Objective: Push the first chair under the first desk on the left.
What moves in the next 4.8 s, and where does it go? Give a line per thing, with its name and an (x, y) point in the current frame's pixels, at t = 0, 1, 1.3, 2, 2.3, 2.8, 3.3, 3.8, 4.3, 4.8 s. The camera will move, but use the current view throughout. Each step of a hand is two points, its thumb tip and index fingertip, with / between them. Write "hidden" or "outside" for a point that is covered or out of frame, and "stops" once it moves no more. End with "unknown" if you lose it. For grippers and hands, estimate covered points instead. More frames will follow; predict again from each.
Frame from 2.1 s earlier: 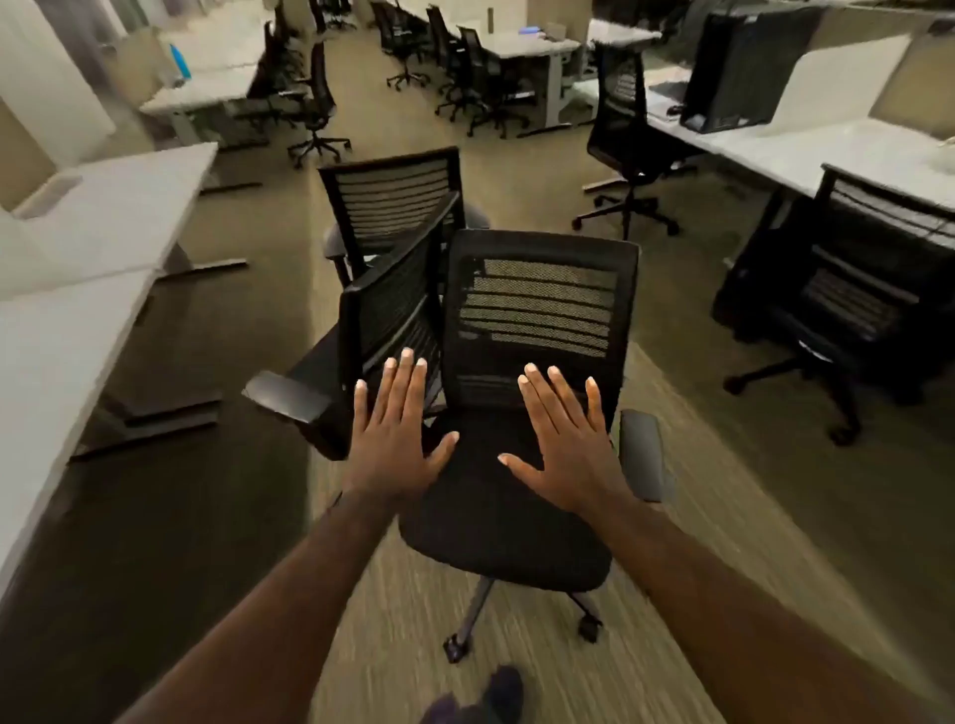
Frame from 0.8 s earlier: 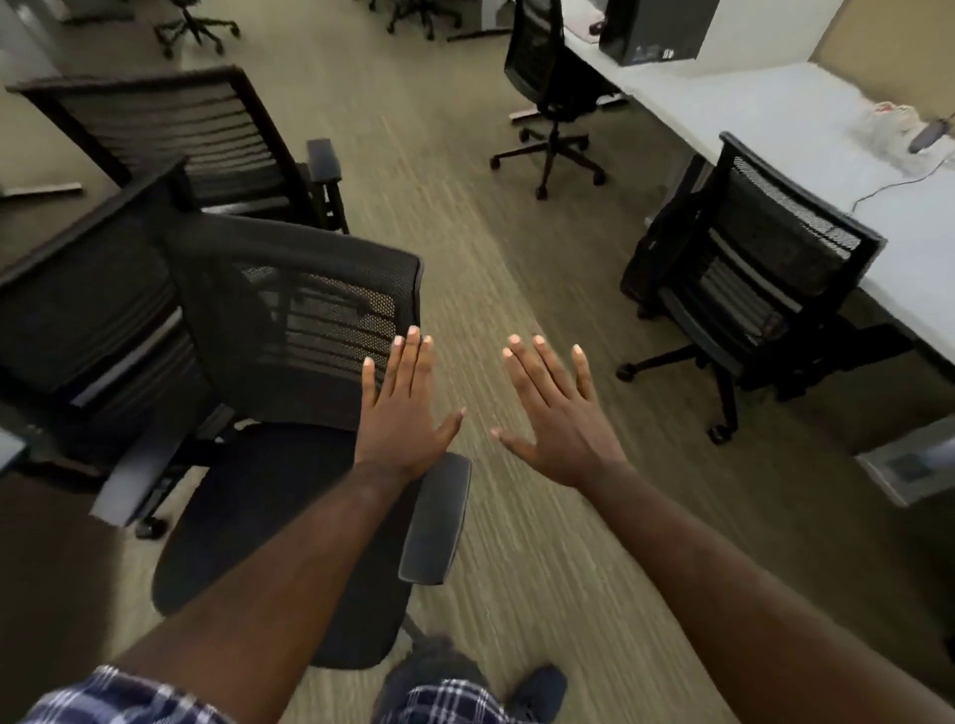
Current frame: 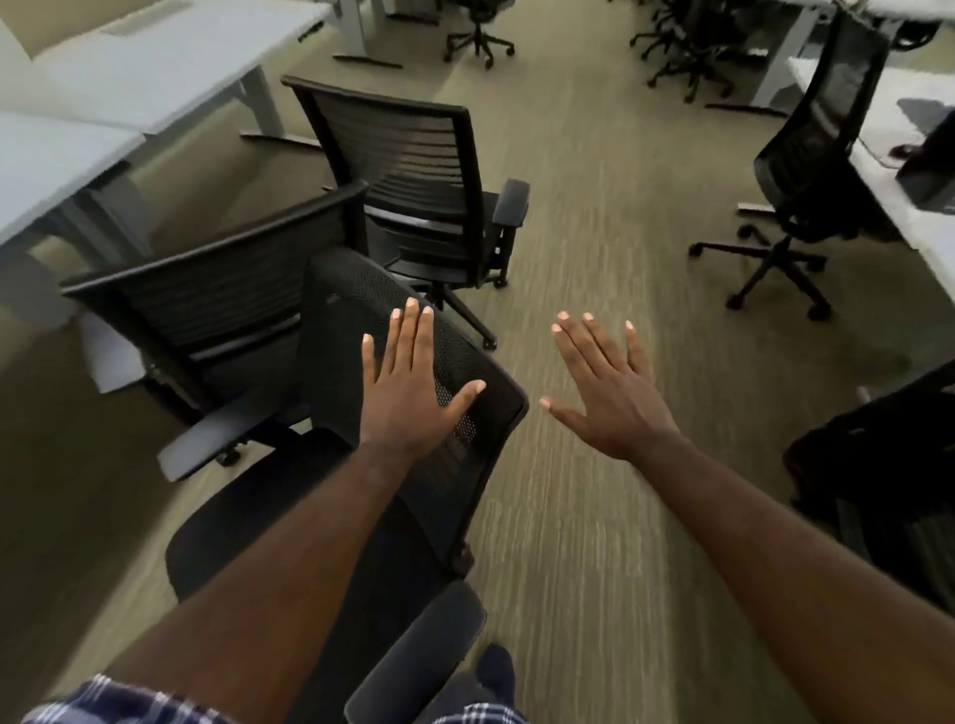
black mesh-back office chair: (366, 500) (366, 500) (357, 477) (346, 475) (349, 490) (311, 531) (221, 622) outside outside outside
left hand: (477, 377)/(422, 310) (464, 324)/(390, 340) (454, 337)/(385, 349) (451, 335)/(422, 369) (440, 350)/(421, 403) (382, 424)/(370, 499) (274, 539)/(251, 631) outside outside outside
right hand: (541, 396)/(554, 326) (460, 313)/(396, 262) (424, 307)/(351, 273) (401, 301)/(353, 304) (390, 319)/(349, 313) (345, 387)/(305, 365) (253, 473)/(192, 461) (54, 617)/outside outside outside

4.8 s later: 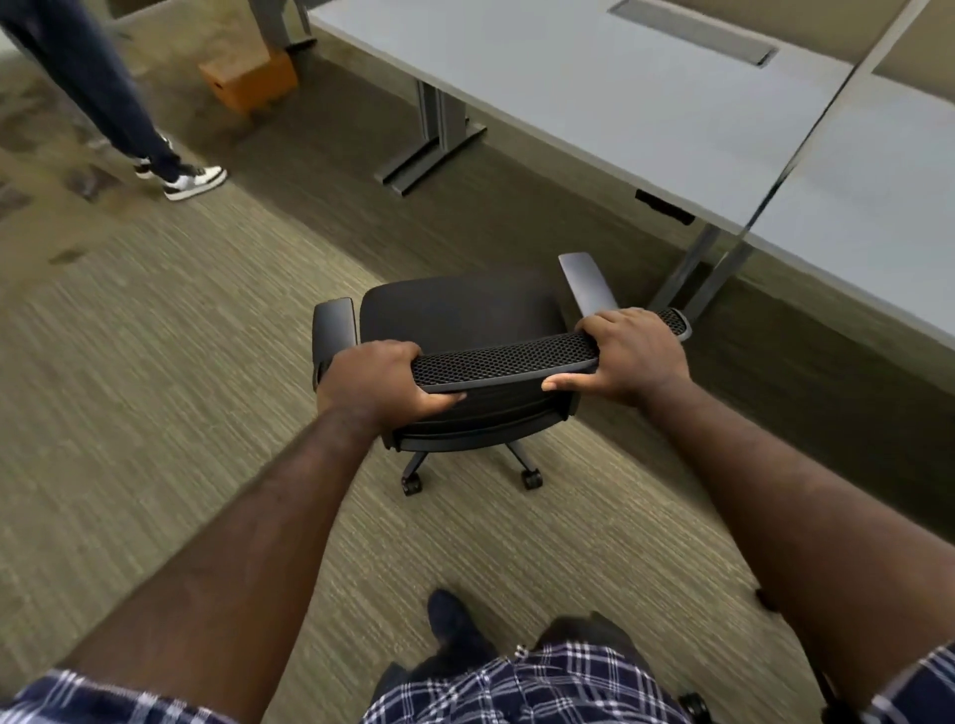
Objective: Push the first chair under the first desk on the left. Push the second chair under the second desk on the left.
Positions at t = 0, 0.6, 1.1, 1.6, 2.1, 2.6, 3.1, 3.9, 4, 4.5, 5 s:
black mesh-back office chair: (477, 373) (435, 202) (388, 123) (359, 79) (358, 45) (340, 25) (324, 18) stops
left hand: (465, 386)/(417, 362) (407, 204)/(376, 196) (364, 128)/(344, 122) (325, 72)/(320, 65) (320, 35)/(321, 32) (303, 11)/(311, 6) (292, 5)/outside (336, 10)/(386, 0) (353, 20)/(407, 12) (445, 138)/(510, 142) (513, 300)/(602, 322)
right hand: (538, 375)/(581, 337) (465, 192)/(512, 187) (416, 121)/(463, 125) (368, 69)/(420, 83) (360, 31)/(408, 49) (338, 10)/(384, 33) outside/(364, 25) (355, 18)/(417, 16) (371, 32)/(434, 36) (455, 165)/(515, 197) (483, 375)/(535, 459)

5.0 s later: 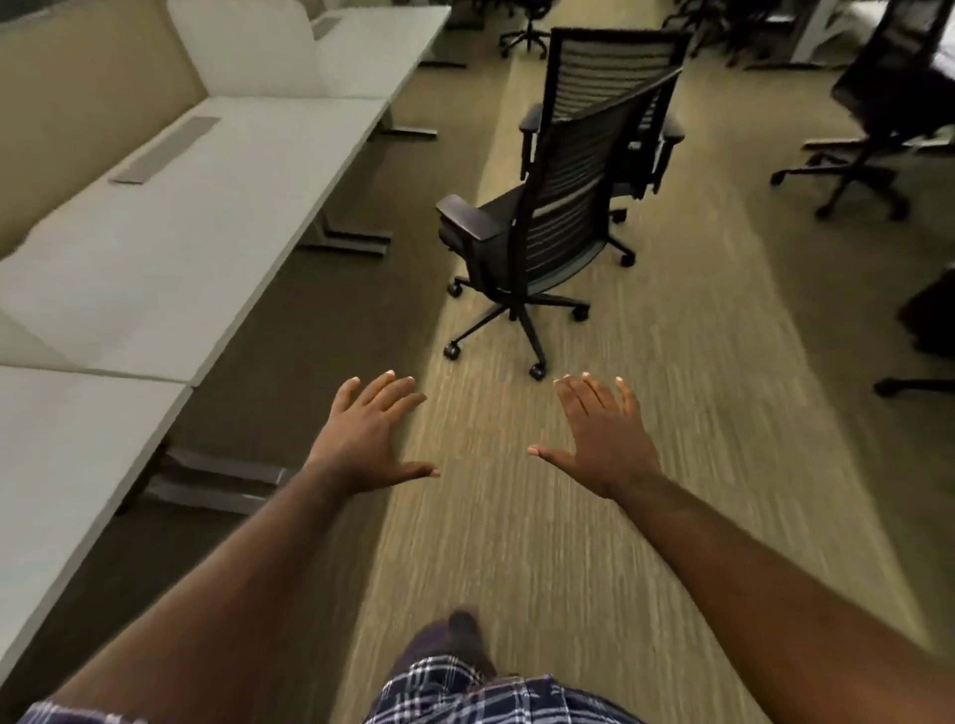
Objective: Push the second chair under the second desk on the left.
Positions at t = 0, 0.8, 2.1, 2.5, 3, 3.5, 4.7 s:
black mesh-back office chair: (545, 224) (545, 224) (551, 216) (553, 216) (564, 205) (553, 199) (461, 200)
left hand: (445, 464)/(427, 389) (596, 210)/(575, 159) (634, 116)/(590, 104) (626, 109)/(584, 126) (634, 104)/(591, 128) (610, 108)/(577, 127) (472, 144)/(443, 166)
right hand: (536, 442)/(565, 383) (674, 239)/(704, 197) (667, 109)/(662, 75) (653, 96)/(638, 93) (657, 88)/(634, 93) (626, 93)/(610, 93) (488, 119)/(470, 124)

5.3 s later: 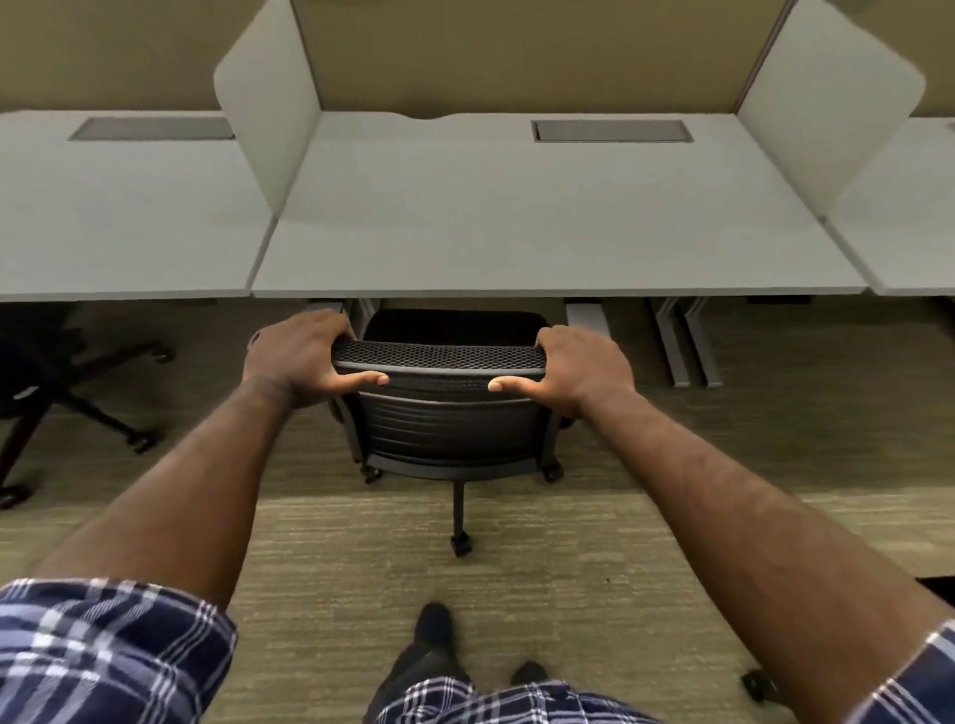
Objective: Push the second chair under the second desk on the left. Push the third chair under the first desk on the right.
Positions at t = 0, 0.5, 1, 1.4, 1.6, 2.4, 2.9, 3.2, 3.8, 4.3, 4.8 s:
black mesh-back office chair: (455, 403) (411, 346) (404, 330) (545, 373) stops
left hand: (385, 376)/(350, 352) (374, 313)/(342, 294) (377, 297)/(343, 283) (493, 312)/(481, 256) (597, 347)/(597, 286) outside outside outside outside outside outside
right hand: (489, 383)/(545, 363) (468, 315)/(522, 306) (467, 293)/(521, 283) (559, 320)/(635, 286) (670, 366)/(753, 349) outside outside outside outside outside outside

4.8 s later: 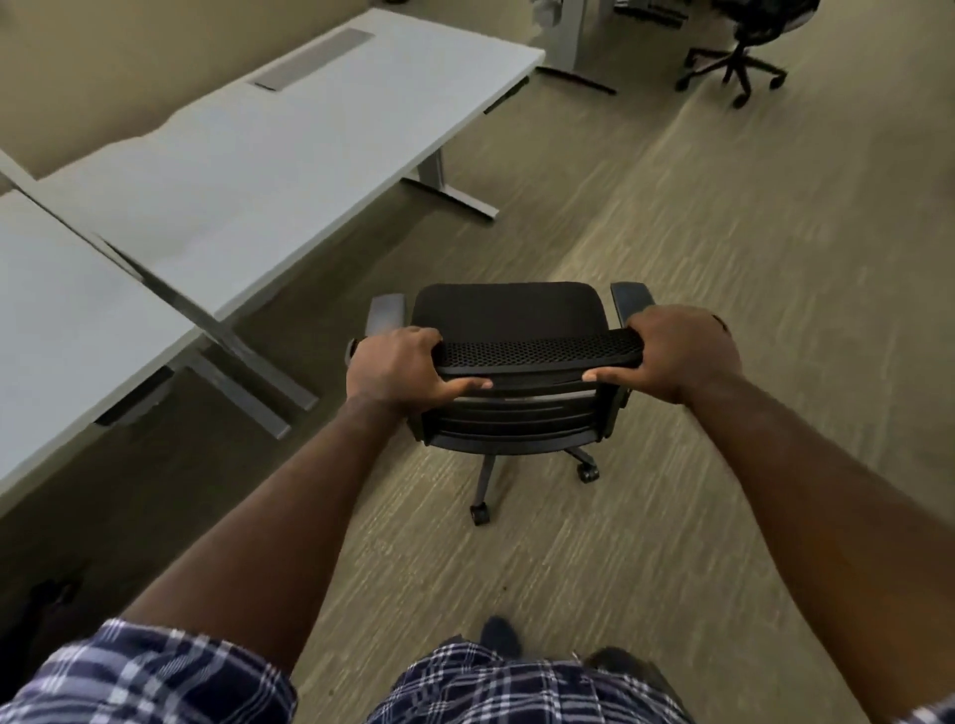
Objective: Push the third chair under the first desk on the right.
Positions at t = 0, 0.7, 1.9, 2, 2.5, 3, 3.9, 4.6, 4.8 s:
black mesh-back office chair: (515, 381) (473, 307) (405, 260) (402, 253) (405, 249) (423, 218) (439, 187) (438, 190) (416, 188)
left hand: (494, 378)/(439, 365) (472, 251)/(419, 264) (410, 152)/(364, 187) (408, 145)/(362, 180) (412, 137)/(368, 165) (432, 100)/(396, 125) (459, 62)/(423, 90) (449, 75)/(400, 93) (424, 91)/(364, 91)
right hand: (583, 374)/(640, 350) (533, 231)/(561, 209) (448, 138)/(464, 125) (447, 132)/(465, 120) (451, 125)/(468, 119) (467, 96)/(479, 91) (482, 55)/(485, 57) (473, 67)/(455, 42) (441, 83)/(409, 41)

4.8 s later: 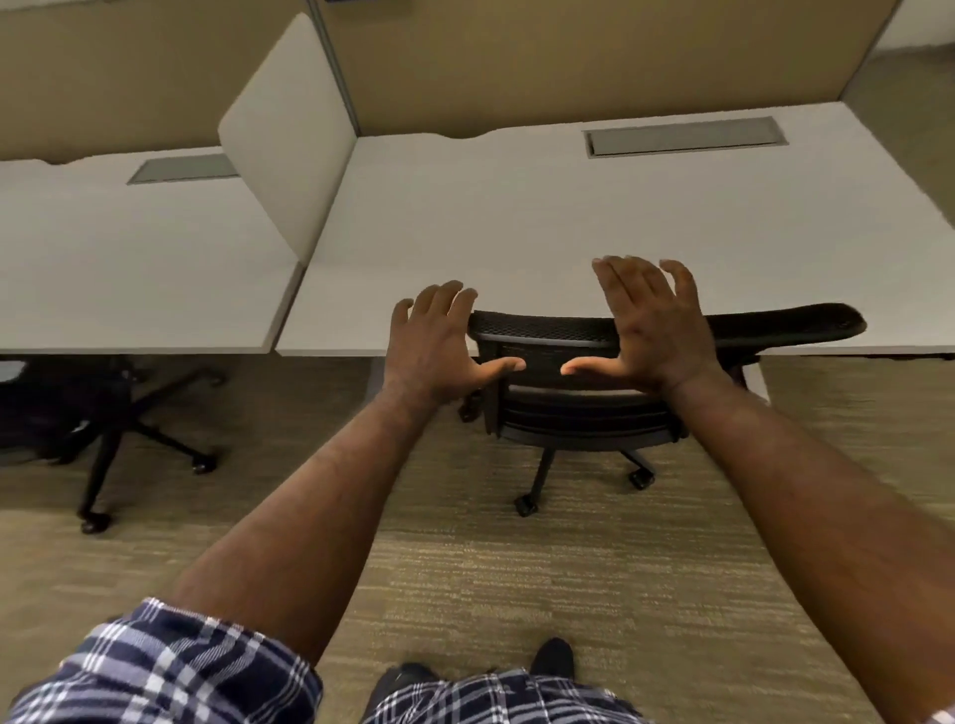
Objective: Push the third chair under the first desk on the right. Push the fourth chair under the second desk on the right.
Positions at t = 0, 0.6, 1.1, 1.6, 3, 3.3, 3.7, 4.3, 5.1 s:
black mesh-back office chair: (75, 411) (75, 411) (75, 411) (75, 411) (75, 411) (75, 411) (75, 411) outside outside
left hand: (525, 359)/(473, 295) (144, 486)/(58, 451) outside outside outside outside outside outside outside
right hand: (566, 363)/(609, 266) (220, 445)/(232, 358) outside outside outside outside outside outside outside

